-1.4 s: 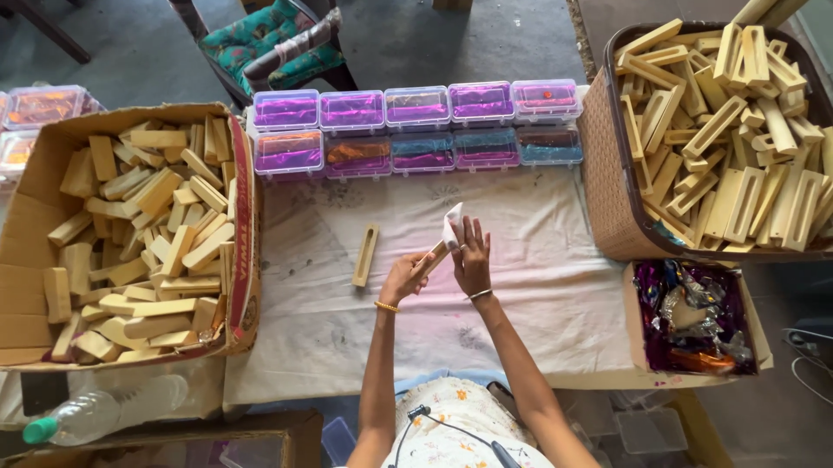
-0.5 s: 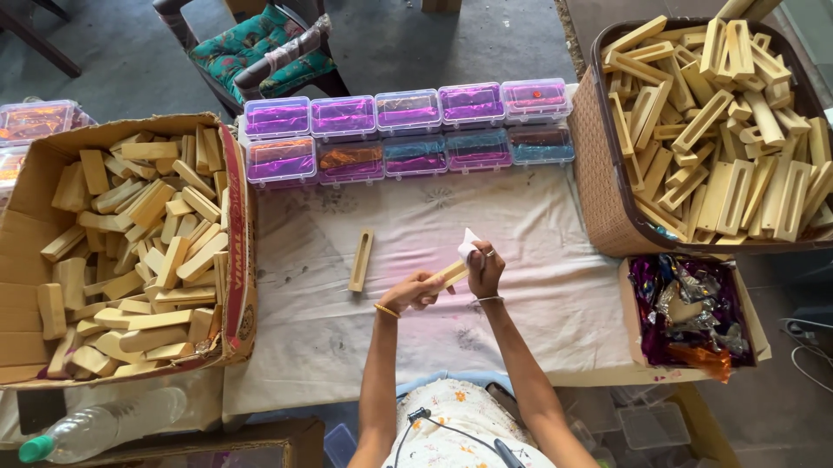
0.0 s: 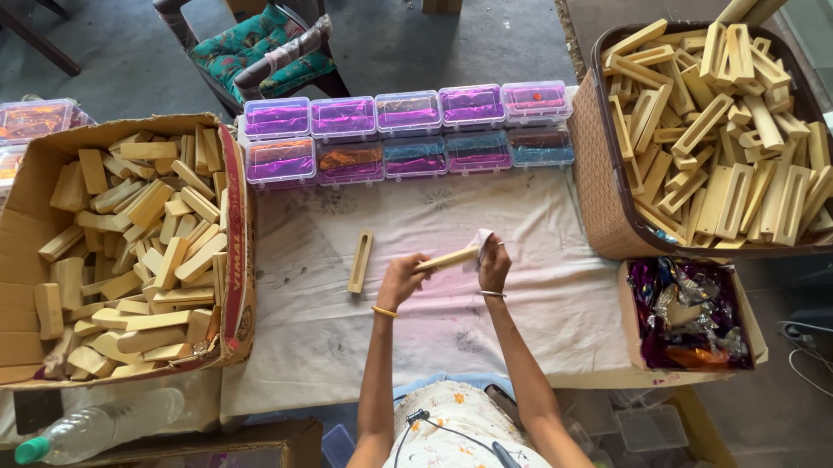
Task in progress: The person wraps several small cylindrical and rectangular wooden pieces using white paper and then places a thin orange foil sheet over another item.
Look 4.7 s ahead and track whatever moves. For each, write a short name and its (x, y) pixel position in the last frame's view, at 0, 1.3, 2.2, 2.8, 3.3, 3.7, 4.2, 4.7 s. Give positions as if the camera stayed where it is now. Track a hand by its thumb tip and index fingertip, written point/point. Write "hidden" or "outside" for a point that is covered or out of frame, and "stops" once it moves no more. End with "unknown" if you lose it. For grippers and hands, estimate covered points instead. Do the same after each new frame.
slotted wooden piece: (446, 260) (430, 264) (424, 263) (426, 265) (427, 263) (419, 252) (429, 251) (410, 248)
white wiping paper: (480, 243) (433, 268) (414, 263) (432, 265) (437, 263) (438, 258) (463, 253) (456, 249)
left hand: (431, 269)/(433, 262) (422, 245)/(420, 262) (400, 240)/(411, 265) (405, 241)/(413, 257) (413, 242)/(420, 258) (387, 244)/(398, 255) (389, 243)/(392, 255) (381, 242)/(380, 250)
right hand: (491, 236)/(482, 246) (428, 272)/(426, 258) (424, 272)/(416, 254) (427, 267)/(431, 254) (433, 260)/(439, 250) (431, 258)/(437, 248) (471, 245)/(471, 236) (476, 254)/(492, 244)

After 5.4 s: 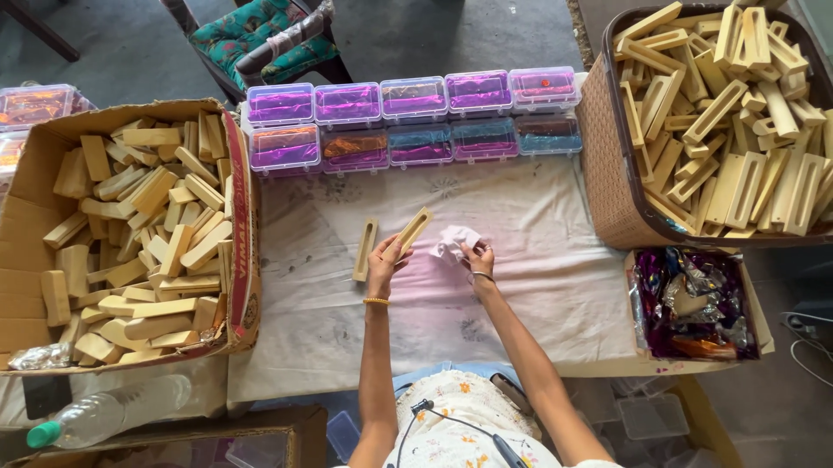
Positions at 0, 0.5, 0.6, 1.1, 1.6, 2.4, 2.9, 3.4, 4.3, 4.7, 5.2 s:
slotted wooden piece: (409, 233) (426, 238) (432, 240) (436, 242) (423, 252) (447, 244) (432, 258) (436, 265) (424, 250) (427, 245) (427, 243)
white wiping paper: (456, 243) (419, 240) (418, 244) (425, 246) (440, 240) (440, 242) (455, 247) (481, 272) (455, 234) (451, 236) (447, 237)
left hand: (398, 240)/(401, 234) (403, 238)/(414, 257) (396, 239)/(408, 260) (402, 239)/(417, 266) (398, 237)/(414, 246) (403, 235)/(417, 260) (394, 234)/(419, 251) (426, 246)/(425, 258) (398, 241)/(410, 249) (403, 232)/(415, 236) (405, 233)/(414, 234)
right hand: (463, 242)/(472, 240) (421, 262)/(425, 252) (415, 269)/(418, 260) (428, 262)/(424, 247) (428, 264)/(438, 246) (420, 260)/(430, 246) (456, 250)/(455, 242) (443, 255)/(441, 250) (446, 254)/(453, 249) (444, 247)/(445, 238) (434, 253)/(440, 239)

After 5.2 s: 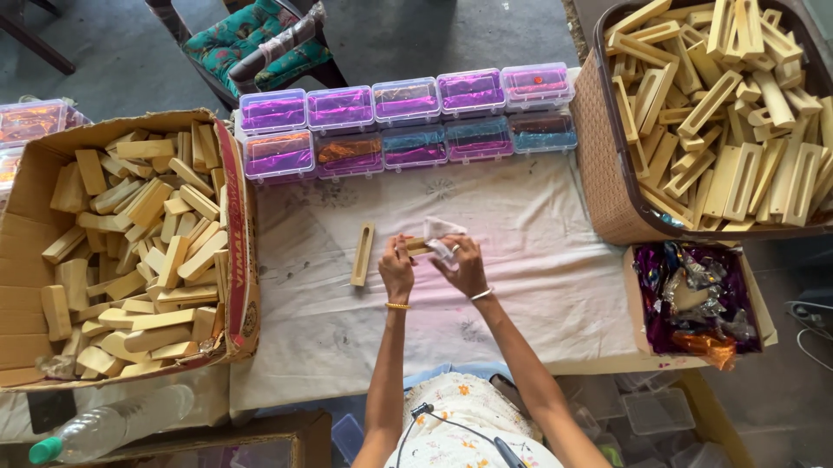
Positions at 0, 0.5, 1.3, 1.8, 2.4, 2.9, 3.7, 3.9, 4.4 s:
slotted wooden piece: (423, 246) (423, 246) (452, 263) (424, 253) (419, 255) (419, 253) (415, 254) (429, 257) (406, 251)
white wiping paper: (442, 239) (453, 237) (432, 252) (477, 229) (431, 269) (421, 259) (437, 270) (427, 261) (446, 250)
left hand: (401, 236)/(410, 237) (392, 235)/(403, 238) (417, 242)/(423, 239) (394, 236)/(403, 245) (400, 240)/(396, 227) (403, 236)/(402, 223) (394, 236)/(400, 231) (418, 239)/(423, 236) (365, 238)/(377, 238)
right hand: (431, 256)/(436, 241) (454, 247)/(456, 239) (430, 258)/(442, 247) (482, 229)/(487, 228) (431, 261)/(429, 249) (428, 257)/(424, 241) (440, 264)/(434, 250) (431, 256)/(428, 240) (458, 247)/(458, 238)

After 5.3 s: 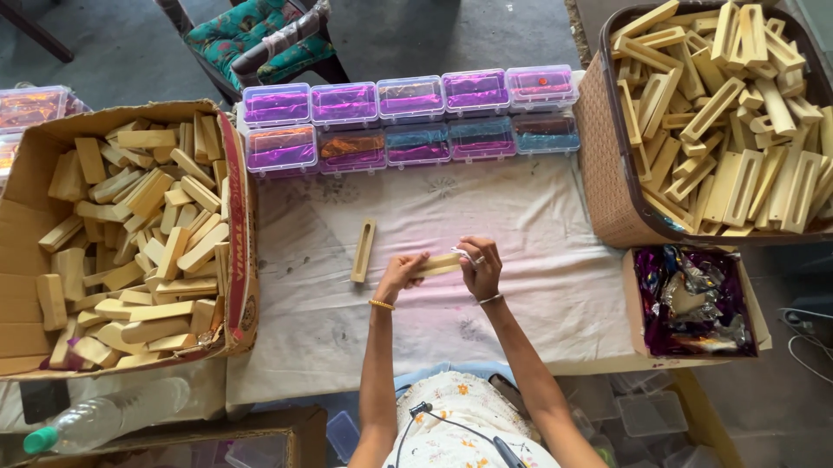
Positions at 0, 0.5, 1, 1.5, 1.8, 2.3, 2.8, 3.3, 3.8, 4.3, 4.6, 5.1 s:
slotted wooden piece: (441, 264) (440, 262) (436, 223) (459, 261) (475, 247) (465, 258) (458, 237) (455, 252) (469, 237) (471, 247) (461, 256) (459, 257)
white wiping paper: (463, 255) (461, 249) (480, 243) (473, 250) (467, 254) (474, 234) (452, 241) (489, 226) (458, 248) (470, 247) (486, 234) (487, 229)
left hand: (427, 253)/(427, 271) (424, 253)/(425, 272) (409, 235)/(419, 245) (447, 262)/(445, 283) (453, 261)/(450, 281) (463, 271)/(448, 287) (441, 252)/(434, 265) (441, 262)/(427, 267) (449, 254)/(448, 275) (448, 254)/(445, 278) (444, 251)/(444, 276) (443, 252)/(451, 264)
right hand: (461, 250)/(464, 243) (467, 240)/(466, 245) (510, 229)/(478, 217) (472, 229)/(478, 233) (470, 225)/(472, 237) (500, 210)/(484, 229) (453, 218)/(455, 226) (482, 209)/(484, 216) (479, 214)/(466, 229) (491, 219)/(480, 234) (485, 215)/(480, 225) (483, 216)/(483, 224)

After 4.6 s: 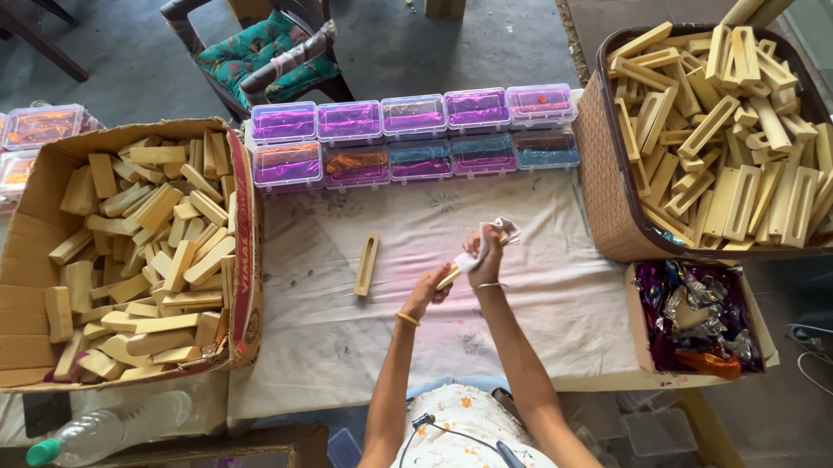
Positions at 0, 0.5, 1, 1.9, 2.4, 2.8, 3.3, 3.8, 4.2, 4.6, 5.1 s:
slotted wooden piece: (462, 266) (460, 268) (453, 253) (437, 263) (452, 268) (425, 275) (415, 279) (430, 266) (437, 255) (436, 256) (439, 265)
white wiping paper: (487, 244) (488, 240) (444, 240) (451, 247) (440, 270) (447, 266) (438, 276) (435, 256) (467, 238) (428, 254) (419, 267)
left hand: (446, 262)/(446, 286) (445, 263)/(453, 275) (451, 276)/(455, 276) (418, 258)/(424, 270) (421, 262)/(430, 277) (406, 257)/(411, 272) (393, 260)/(394, 279) (428, 265)/(437, 271) (437, 277)/(436, 275) (413, 258)/(416, 288) (418, 264)/(421, 285)
right hand: (486, 226)/(481, 236) (484, 227)/(484, 234) (448, 232)/(454, 236) (444, 265)/(447, 250) (438, 288)/(437, 278) (445, 281)/(447, 271) (434, 287)/(436, 276) (435, 256)/(438, 243) (472, 236)/(479, 234) (419, 266)/(415, 249) (415, 280)/(416, 263)

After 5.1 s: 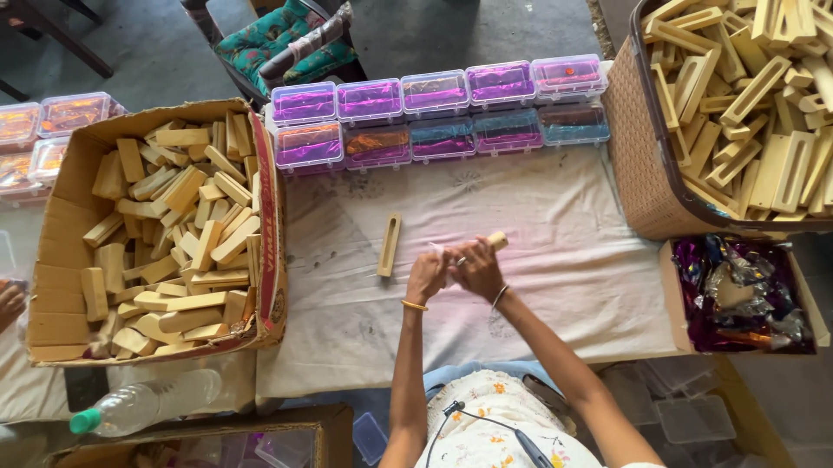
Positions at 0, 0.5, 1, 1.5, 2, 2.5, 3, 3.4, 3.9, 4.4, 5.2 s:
slotted wooden piece: (471, 250) (472, 247) (459, 260) (447, 218) (483, 246) (503, 242) (509, 233) (510, 243) (492, 244) (466, 262) (455, 258)
white wiping paper: (450, 251) (470, 244) (478, 242) (485, 237) (482, 238) (521, 227) (495, 240) (501, 249) (485, 245) (476, 276) (466, 269)
left hand: (449, 248)/(451, 270) (450, 241)/(451, 268) (457, 259)/(446, 271) (441, 239)/(450, 241) (469, 252)/(470, 261) (472, 268)/(472, 271) (482, 264)/(478, 276) (482, 265)/(477, 285) (467, 266)/(471, 282) (461, 258)/(470, 237) (447, 250)/(445, 247)
right hand: (447, 265)/(448, 247) (455, 270)/(455, 253) (484, 232)/(486, 242) (515, 226)/(491, 218) (505, 227)/(495, 215) (498, 219)/(508, 220) (483, 236)/(487, 243) (507, 229)/(503, 236) (472, 239)/(478, 246) (451, 279)/(452, 275) (457, 270)/(467, 258)

